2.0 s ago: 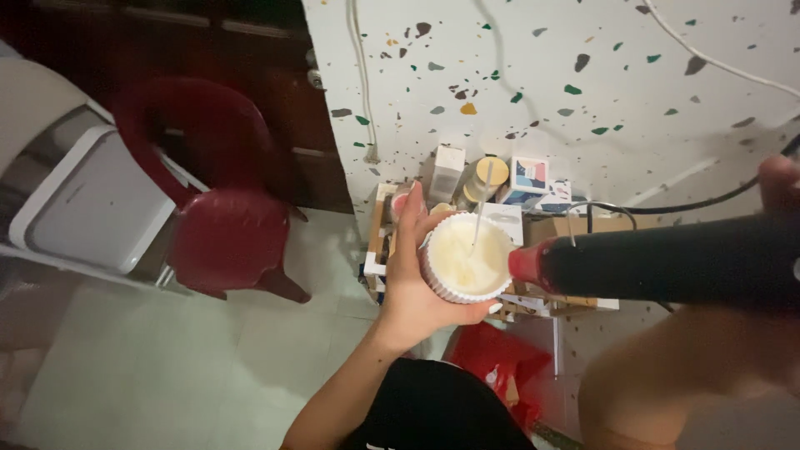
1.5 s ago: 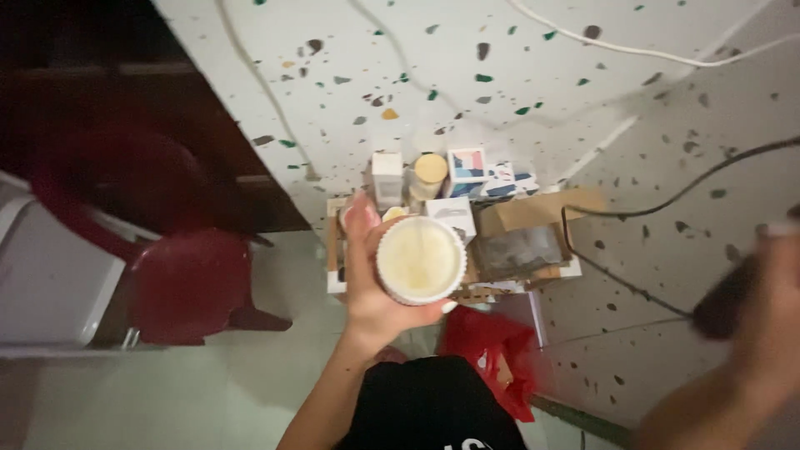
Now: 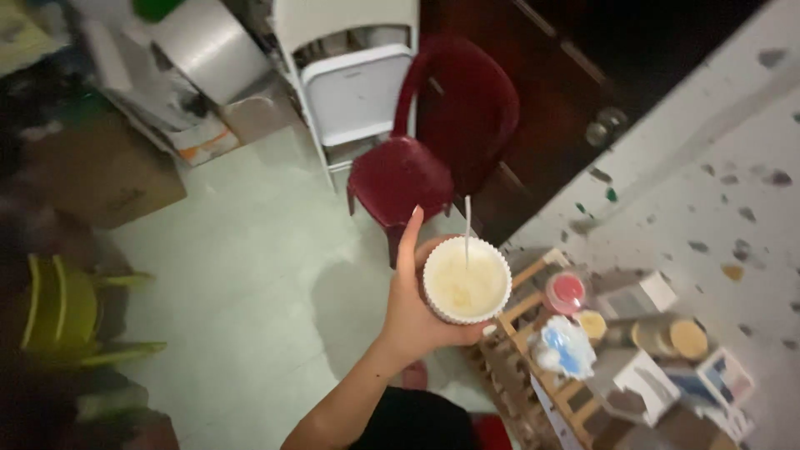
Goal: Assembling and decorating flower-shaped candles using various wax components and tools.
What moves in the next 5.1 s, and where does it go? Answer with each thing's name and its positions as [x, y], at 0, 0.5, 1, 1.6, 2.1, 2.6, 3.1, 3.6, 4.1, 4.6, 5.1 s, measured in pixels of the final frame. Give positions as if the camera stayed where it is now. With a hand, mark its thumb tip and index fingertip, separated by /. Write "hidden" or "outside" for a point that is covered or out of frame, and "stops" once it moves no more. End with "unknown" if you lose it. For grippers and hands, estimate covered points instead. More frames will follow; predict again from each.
white ribbed candle cup: [466, 280] [269, 193] outside outside outside outside stops
left hand: [485, 324]/[415, 211] [306, 214]/[194, 169] [4, 248]/outside outside outside outside outside outside outside outside outside

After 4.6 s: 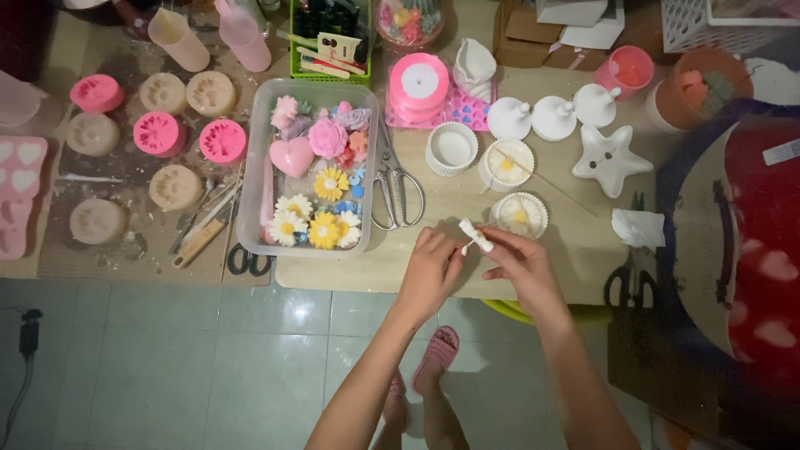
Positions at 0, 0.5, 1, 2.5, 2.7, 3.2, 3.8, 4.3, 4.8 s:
white wax daisy: [475, 235] [463, 245] [452, 258] [441, 265] stops
thin wooden skewer: hidden hidden hidden hidden hidden hidden [231, 207] [459, 325] [469, 270]
left hand: [460, 256]/[465, 245] [446, 262]/[449, 248] [450, 262]/[451, 245] [439, 256]/[443, 245] [440, 257]/[445, 245] [324, 315]/[320, 318] [227, 234]/[221, 234] [413, 352]/[411, 347] [417, 266]/[436, 249]
right hand: [492, 246]/[482, 229] [466, 264]/[474, 229] [444, 272]/[459, 234] [438, 270]/[444, 253] [442, 273]/[449, 253] [508, 293]/[512, 289] [421, 363]/[420, 350] [448, 345]/[437, 338] [484, 277]/[480, 265]

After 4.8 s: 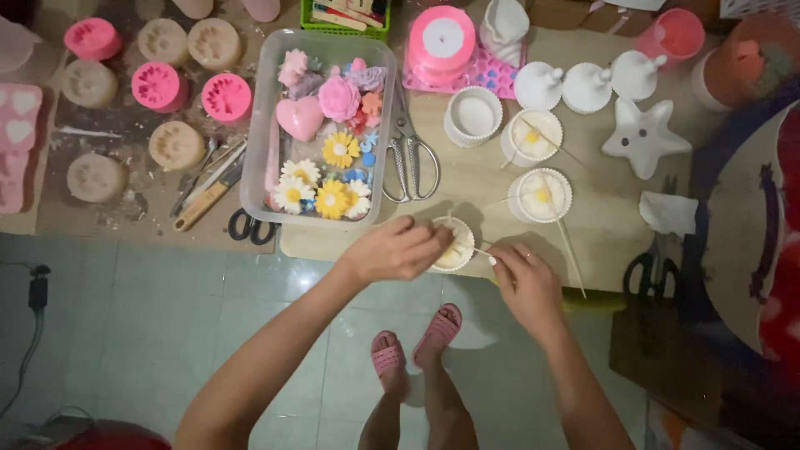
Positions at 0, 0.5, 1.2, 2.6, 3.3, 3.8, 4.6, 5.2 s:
white ribbed candle cup: [451, 245] [451, 245] [451, 245] [451, 245] [451, 245] [451, 245] [442, 244] [575, 443]
white wax daisy: [450, 250] [450, 250] [450, 250] [450, 250] [450, 250] [450, 250] [444, 247] [568, 429]
thin wooden skewer: [482, 252] [484, 250] [487, 257] [486, 253] [487, 254] [487, 253] [520, 267] [609, 387]
left hand: [428, 247]/[449, 229] [415, 225]/[427, 214] [439, 269]/[436, 263] [436, 264]/[438, 256] [443, 265]/[444, 259] [427, 262]/[426, 265] [387, 351]/[390, 350] [442, 391]/[507, 341]
right hand: [497, 261]/[494, 248] [488, 257]/[488, 252] [497, 261]/[499, 256] [493, 257]/[496, 254] [496, 259]/[497, 256] [495, 259]/[498, 257] [439, 274]/[450, 204] outside/[610, 435]

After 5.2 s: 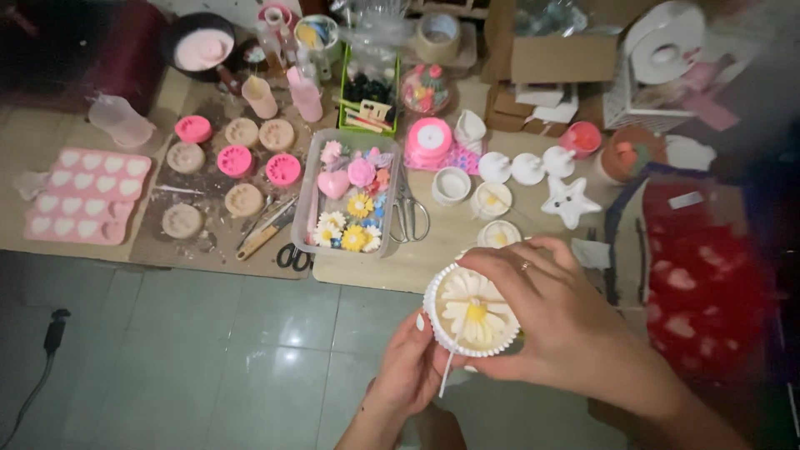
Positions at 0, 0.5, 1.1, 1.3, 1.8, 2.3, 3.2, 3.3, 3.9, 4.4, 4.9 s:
white ribbed candle cup: [475, 309] [549, 418] outside outside outside outside outside outside outside outside outside
white wax daisy: [475, 310] [555, 426] outside outside outside outside outside outside outside outside outside
thin wooden skewer: [502, 304] [661, 438] outside outside outside outside outside outside outside outside outside
left hand: [418, 313]/[456, 296] [459, 399]/[525, 372] outside/[537, 407] outside/[536, 411] outside/[532, 423] outside/[531, 432] [480, 420]/[550, 401] [483, 417]/[555, 401] [494, 412]/[551, 391] outside/[564, 422] outside/[570, 427]
right hand: [474, 366]/[465, 261] outside/[557, 405] outside outside outside outside outside/[622, 362] outside/[605, 351] outside/[629, 425] outside outside

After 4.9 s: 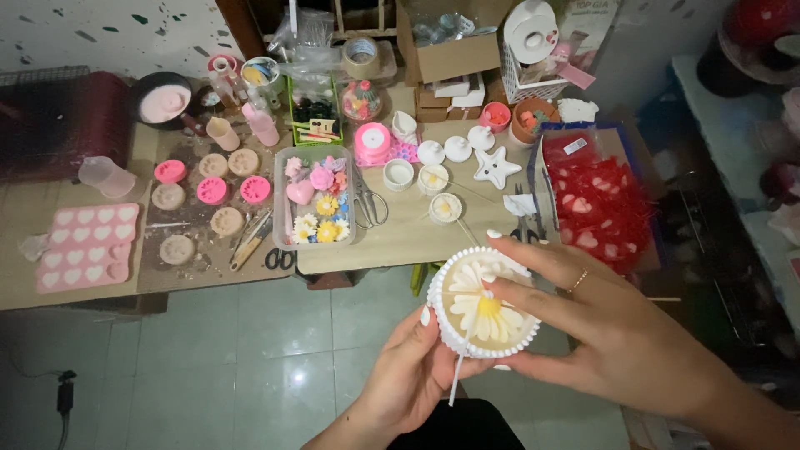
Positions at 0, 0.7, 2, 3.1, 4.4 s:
white ribbed candle cup: [485, 302] [486, 302] [486, 297] [414, 246] [404, 232]
white wax daisy: [488, 305] [488, 305] [489, 299] [413, 247] [403, 233]
thin wooden skewer: [559, 296] [561, 298] [518, 291] hidden [424, 247]
white ribbed daisy candle with skewer: [432, 179] [432, 179] [432, 179] [432, 179] [426, 163]
left hand: [427, 309]/[472, 287] [425, 310]/[471, 290] [438, 301]/[473, 285] [355, 414]/[346, 433] [344, 281]/[343, 279]
right hand: [513, 365]/[484, 287] [512, 371]/[482, 290] [501, 346]/[493, 244] [405, 261]/[423, 235] [426, 194]/[437, 161]

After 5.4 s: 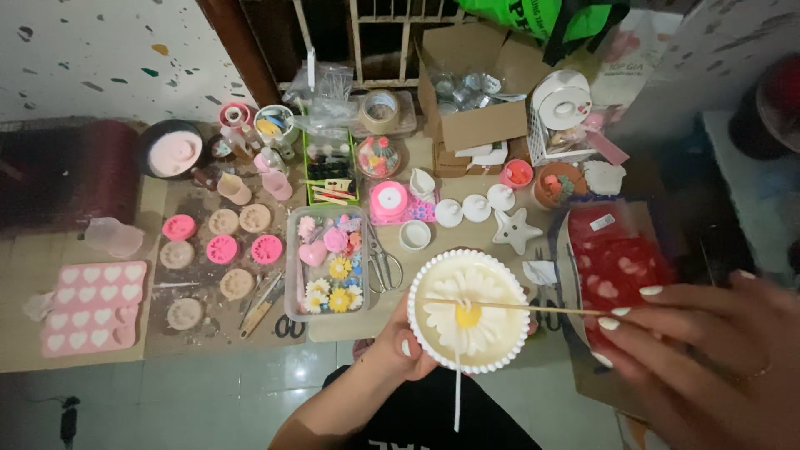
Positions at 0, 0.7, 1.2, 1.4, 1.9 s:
white ribbed daisy candle with skewer: [469, 312] [468, 354] [475, 362] stops
left hand: [411, 348]/[472, 263] [461, 417]/[451, 281] [485, 424]/[442, 301] stops
right hand: [626, 374]/[617, 336] [575, 417]/[590, 402] [543, 449]/[584, 413] outside/[580, 412] outside/[577, 414]

